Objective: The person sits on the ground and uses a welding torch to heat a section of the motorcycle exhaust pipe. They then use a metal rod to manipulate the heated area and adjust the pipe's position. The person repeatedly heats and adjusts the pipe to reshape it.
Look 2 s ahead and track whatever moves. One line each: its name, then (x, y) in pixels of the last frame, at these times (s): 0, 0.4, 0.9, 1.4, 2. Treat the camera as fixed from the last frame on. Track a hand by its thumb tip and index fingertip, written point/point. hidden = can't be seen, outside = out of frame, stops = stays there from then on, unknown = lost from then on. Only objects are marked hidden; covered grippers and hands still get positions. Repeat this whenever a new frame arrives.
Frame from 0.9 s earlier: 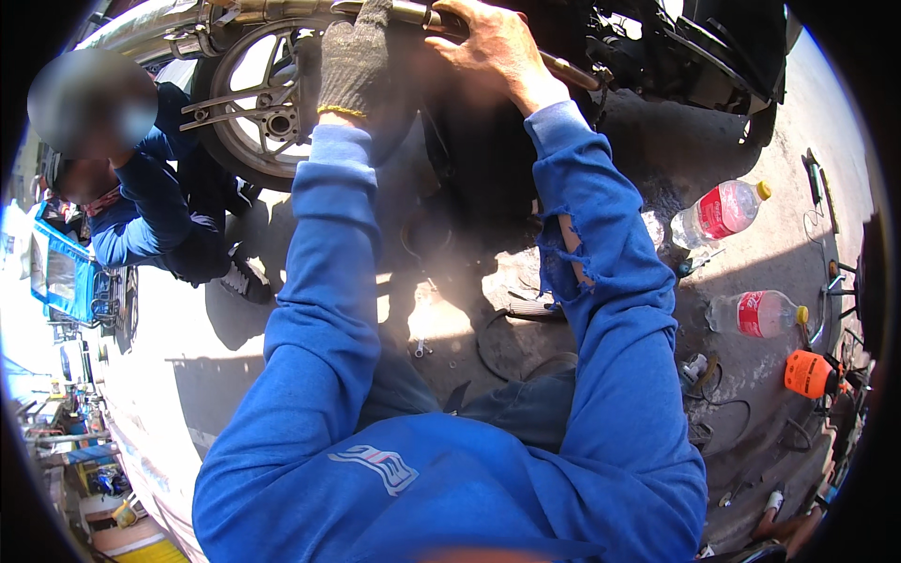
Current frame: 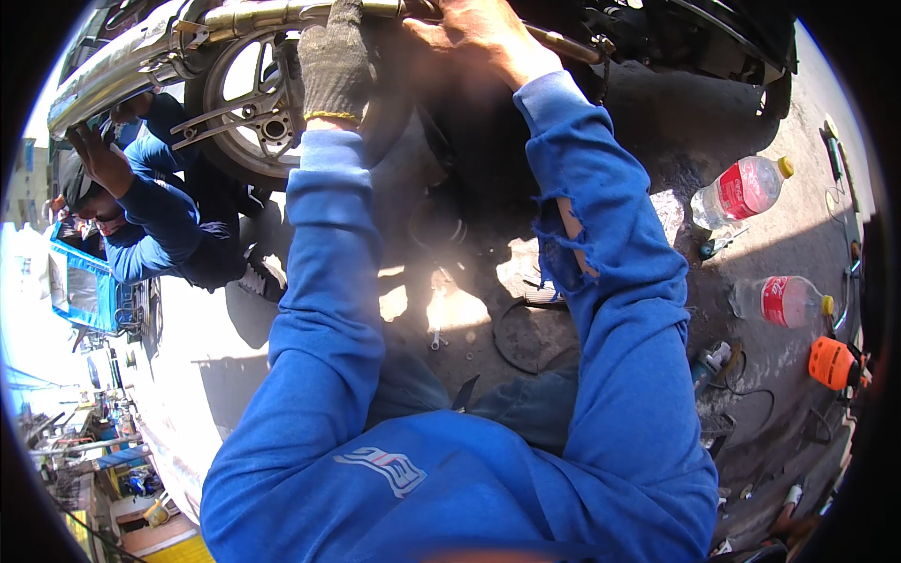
metal motorcycle exhaust pipe with muffler: (293, 11) (280, 16) (290, 11) (271, 7) (278, 1)
left hand: (356, 33)/(340, 9) (363, 50)/(352, 0) (375, 29)/(370, 4) (316, 12)/(333, 15) (341, 19)/outside
right hand: (408, 27)/outside (404, 25)/outside (404, 22)/outside (420, 20)/outside (426, 22)/outside

